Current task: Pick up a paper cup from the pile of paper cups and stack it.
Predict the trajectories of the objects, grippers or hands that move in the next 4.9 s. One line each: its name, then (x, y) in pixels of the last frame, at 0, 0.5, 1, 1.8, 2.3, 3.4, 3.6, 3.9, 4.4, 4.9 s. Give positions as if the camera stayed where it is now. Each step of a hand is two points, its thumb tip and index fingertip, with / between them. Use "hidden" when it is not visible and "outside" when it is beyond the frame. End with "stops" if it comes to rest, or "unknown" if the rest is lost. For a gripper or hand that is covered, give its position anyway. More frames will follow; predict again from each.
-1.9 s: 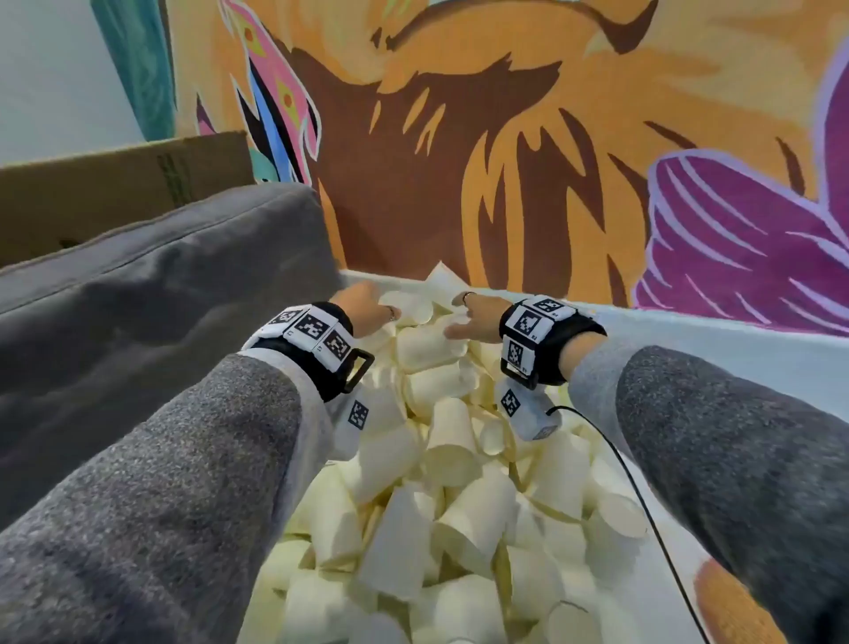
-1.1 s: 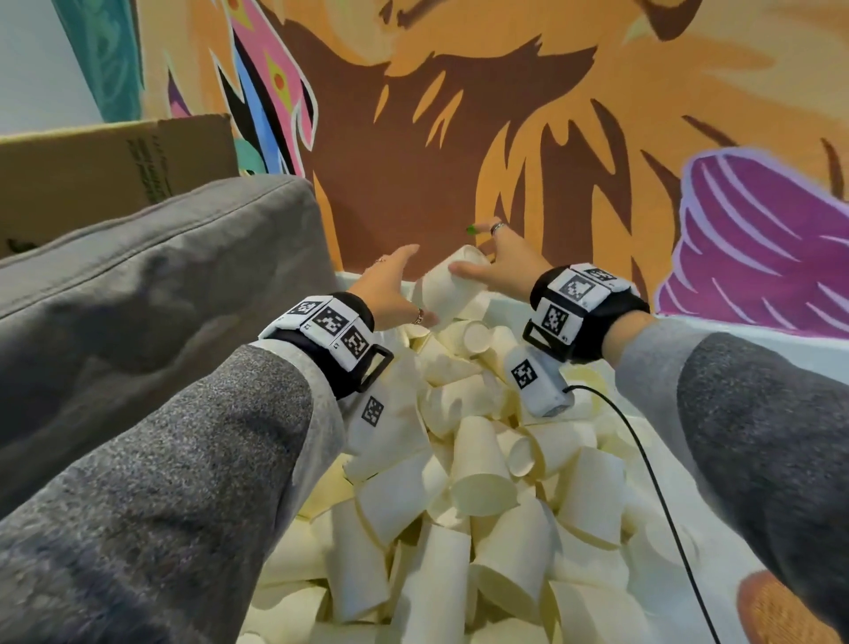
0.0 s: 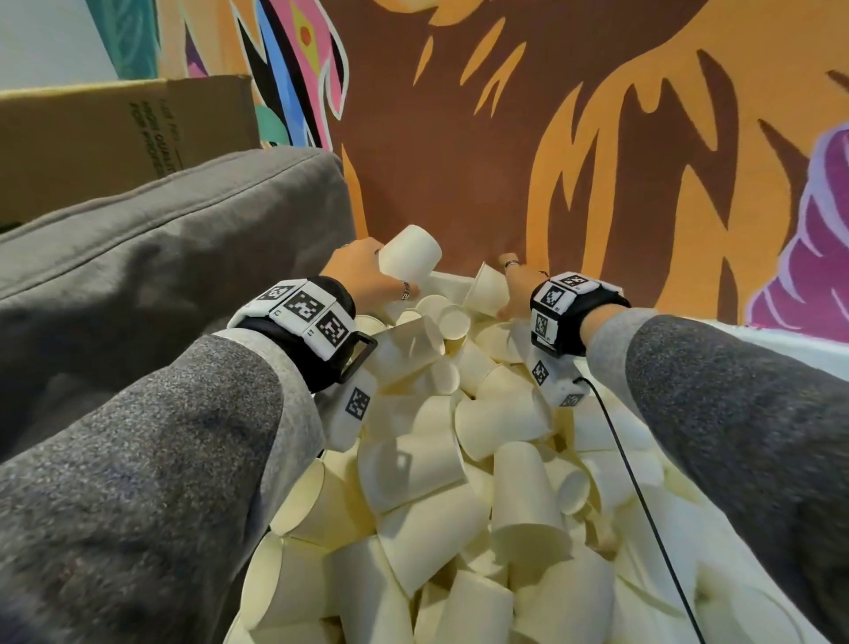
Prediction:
stack of white paper cups: (409, 255) (412, 252) (424, 249) (448, 257) (362, 248) (397, 260) (398, 249) (364, 243) (363, 260) (366, 270)
white paper cup: (487, 289) (494, 250) (519, 226) (465, 251) hidden hidden hidden hidden hidden hidden
white paper cup: (405, 349) (405, 349) (405, 349) (405, 349) (395, 353) (427, 245) (403, 244) hidden hidden hidden
white paper cup: hidden hidden hidden hidden hidden (445, 325) (445, 325) (445, 325) (429, 315) (426, 306)
left hand: (418, 287)/(389, 260) (425, 284)/(394, 259) (433, 286)/(407, 242) (458, 304)/(442, 235) (374, 294)/(343, 255) (415, 304)/(372, 236) (415, 295)/(376, 244) (377, 283)/(342, 251) (377, 296)/(341, 268) (380, 306)/(347, 279)
right hand: (495, 314)/(507, 254) (496, 282)/(513, 215) (523, 255)/(530, 183) (468, 229)/(471, 195) (401, 351)/(426, 300) (450, 205)/(467, 189) (421, 201)/(435, 195) (433, 278)/(452, 266) (439, 335)/(433, 289) (441, 312)/(441, 275)

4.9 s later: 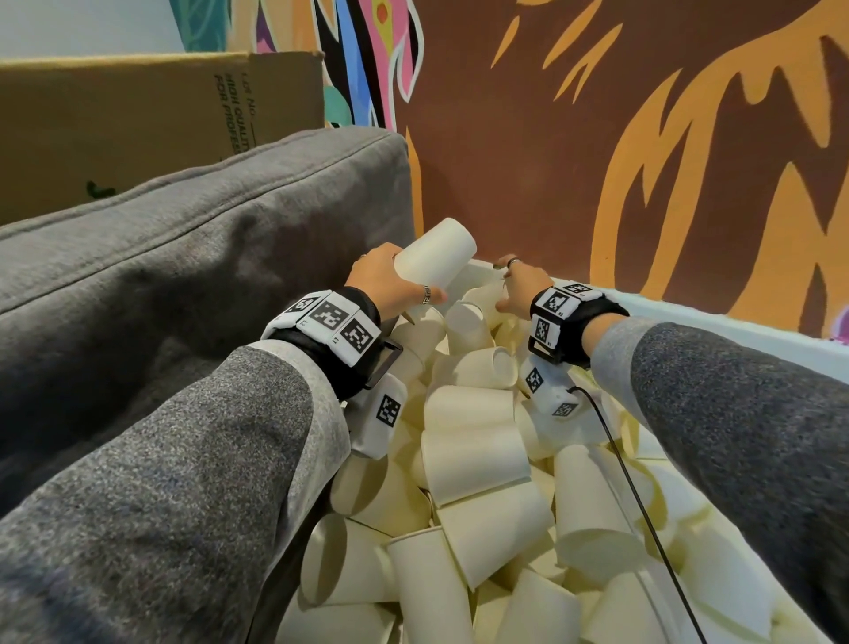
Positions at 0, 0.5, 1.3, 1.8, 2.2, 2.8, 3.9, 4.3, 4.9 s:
stack of white paper cups: (434, 256) (443, 255) (476, 236) (475, 244) (475, 250) (501, 241) (439, 218) (457, 221) (482, 216)
white paper cup: (487, 297) (546, 215) hidden hidden hidden hidden hidden hidden hidden
white paper cup: hidden (564, 341) (564, 341) (561, 335) (601, 239) (515, 238) hidden hidden hidden
white paper cup: hidden (467, 326) (467, 326) (467, 326) (467, 326) (467, 326) (462, 294) (557, 187) (489, 210)
left hand: (447, 294)/(412, 264) (453, 291)/(420, 257) (485, 278)/(451, 238) (486, 286)/(449, 248) (480, 289)/(445, 247) (508, 292)/(477, 240) (456, 257)/(419, 232) (467, 256)/(433, 228) (494, 262)/(457, 219)
right hand: (497, 304)/(498, 267) (588, 183)/(584, 170) (555, 285)/(575, 266) (554, 326)/(570, 291) (637, 198)/(644, 183) (547, 177)/(534, 194) (467, 309)/(465, 267) (605, 157)/(615, 145) (534, 160)/(526, 176)

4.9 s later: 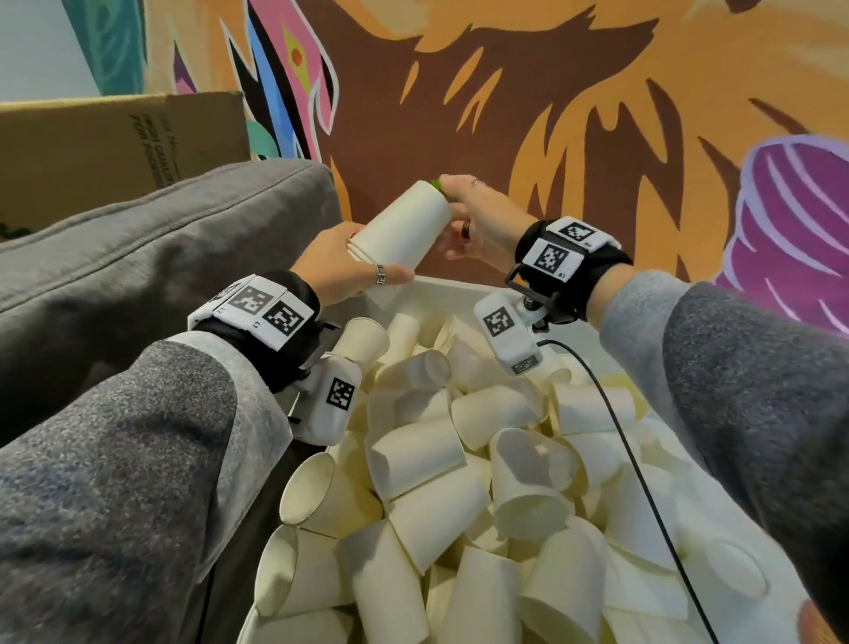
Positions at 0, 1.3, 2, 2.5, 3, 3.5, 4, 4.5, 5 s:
stack of white paper cups: (399, 232) (351, 225) (397, 227) (405, 223) (415, 244) (419, 261) (378, 245) (372, 248) (382, 248)
white paper cup: (358, 345) (398, 268) (501, 220) (486, 227) (472, 232) (425, 258) hidden hidden hidden
white paper cup: (414, 373) (414, 373) (414, 373) (414, 373) (414, 373) (414, 373) (414, 373) (403, 370) (492, 206)
left hand: (413, 271)/(379, 236) (366, 260)/(329, 231) (410, 264)/(371, 232) (413, 262)/(374, 226) (421, 285)/(391, 235) (421, 305)/(401, 248) (380, 283)/(350, 247) (377, 287)/(346, 250) (386, 287)/(352, 248)
right hand: (438, 182)/(435, 196) (386, 256)/(413, 256) (476, 196)/(535, 196) (474, 267)/(496, 203) (483, 265)/(477, 187) (443, 292)/(418, 211) (417, 357)/(433, 327) (411, 370)/(426, 332) (528, 175)/(542, 173)

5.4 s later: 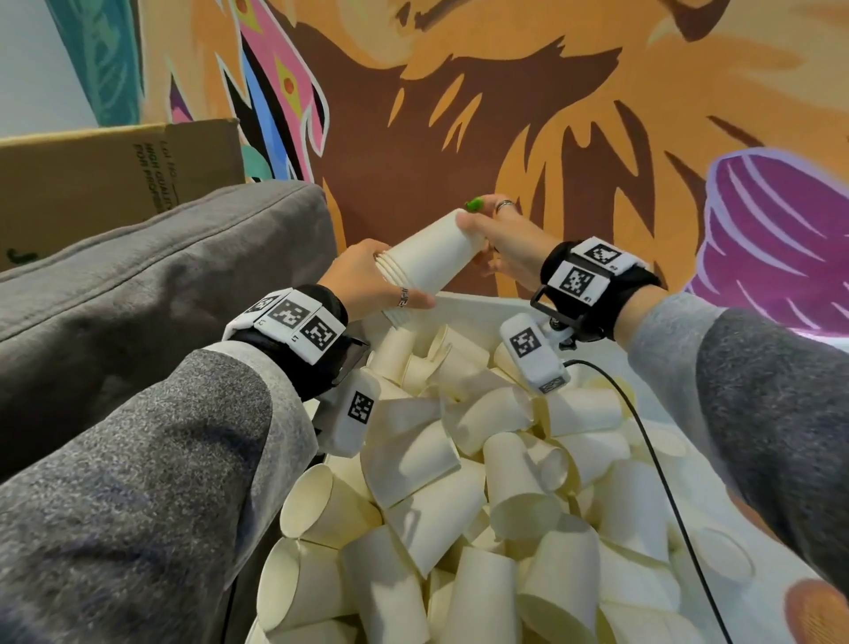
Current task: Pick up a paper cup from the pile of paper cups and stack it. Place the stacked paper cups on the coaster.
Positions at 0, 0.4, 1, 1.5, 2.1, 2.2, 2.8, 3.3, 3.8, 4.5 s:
stack of white paper cups: (427, 258) (435, 261) (448, 277) (441, 272) (486, 273) (503, 270) outside outside outside (823, 475)
white paper cup: (581, 410) (581, 410) (571, 411) (559, 361) (582, 256) (606, 251) outside hidden hidden hidden
left hand: (432, 297)/(398, 259) (439, 295)/(408, 268) (455, 309)/(420, 282) (445, 306)/(410, 276) (492, 313)/(465, 265) (509, 312)/(482, 261) outside/(775, 267) outside outside/(797, 551) outside/(795, 594)
right hand: (457, 215)/(469, 212) (515, 262)/(521, 270) (561, 436)/(547, 366) (555, 374)/(558, 317) (563, 255)/(575, 212) (579, 241)/(594, 203) outside/(813, 203) outside (829, 470)/(841, 426) (799, 497)/(813, 447)

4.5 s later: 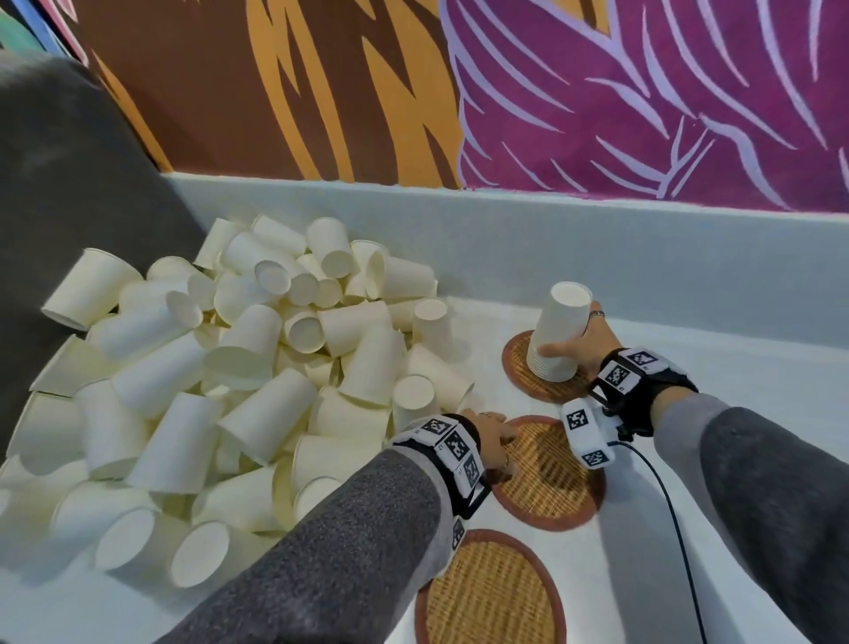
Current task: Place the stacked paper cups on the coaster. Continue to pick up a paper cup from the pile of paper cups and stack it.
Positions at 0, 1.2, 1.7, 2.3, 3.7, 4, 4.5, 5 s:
stack of white paper cups: (558, 331) (565, 298) (565, 298) hidden hidden hidden hidden hidden
second stack of white paper cups: hidden (201, 292) (198, 273) (107, 184) (54, 188) (49, 205) (71, 192) (67, 197)
white paper cup: hidden hidden hidden hidden (216, 179) (158, 172) (139, 194) hidden
left hand: (517, 469)/(515, 427) (173, 263)/(180, 246) (155, 249)/(162, 229) (167, 231)/(166, 196) (118, 225)/(105, 198) (125, 230)/(122, 210) (134, 223)/(130, 202) (120, 222)/(104, 207)
right hand: (536, 351)/(573, 309) (254, 251)/(279, 236) (233, 252)/(272, 225) (150, 145)/(199, 156) (205, 143)/(240, 131) (154, 138)/(187, 123) (128, 158)/(165, 167) (223, 247)/(219, 229)

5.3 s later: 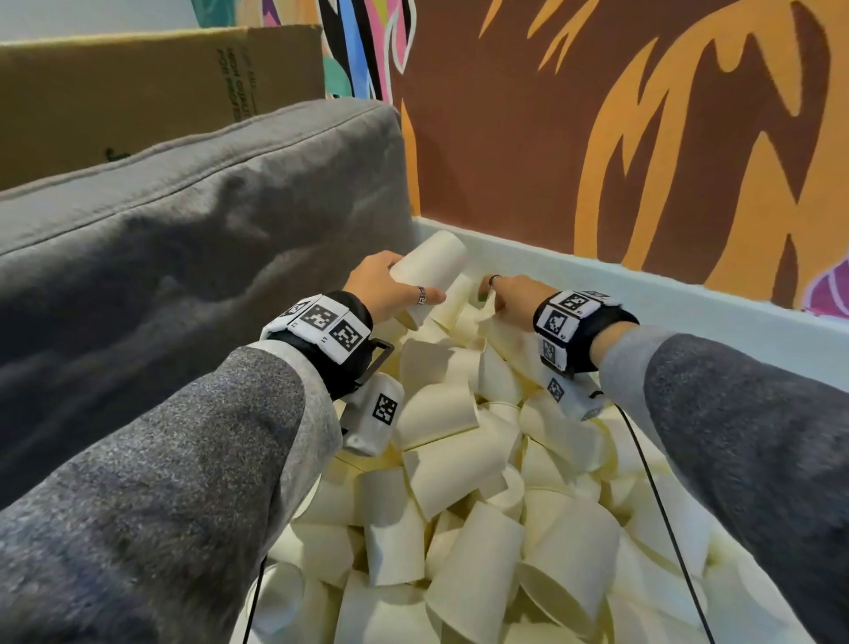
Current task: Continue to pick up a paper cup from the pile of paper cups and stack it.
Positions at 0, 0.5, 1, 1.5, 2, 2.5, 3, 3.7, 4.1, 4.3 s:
second stack of white paper cups: (426, 268) (435, 218) (470, 193) (439, 224) (442, 249) (432, 237) (391, 256) (386, 252) (416, 265) (426, 259)
white paper cup: (501, 329) (527, 248) (522, 258) (557, 239) (522, 224) hidden hidden hidden hidden hidden
white paper cup: hidden hidden hidden (442, 373) (442, 373) (442, 373) (432, 370) (498, 251) (459, 253) hidden
left hand: (443, 292)/(411, 266) (456, 244)/(434, 244) (493, 204)/(476, 211) (454, 250)/(433, 224) (471, 276)/(434, 212) (440, 264)/(413, 223) (401, 279)/(372, 245) (401, 269)/(372, 240) (441, 279)/(416, 241) (430, 276)/(410, 241)
right hand: (501, 304)/(484, 295) (553, 199)/(556, 191) (527, 218)/(542, 210) (555, 243)/(601, 201) (533, 182)/(544, 171) (511, 204)/(506, 226) (445, 363)/(472, 334) (534, 234)/(562, 226) (500, 214)/(517, 202) (492, 212)/(493, 223)

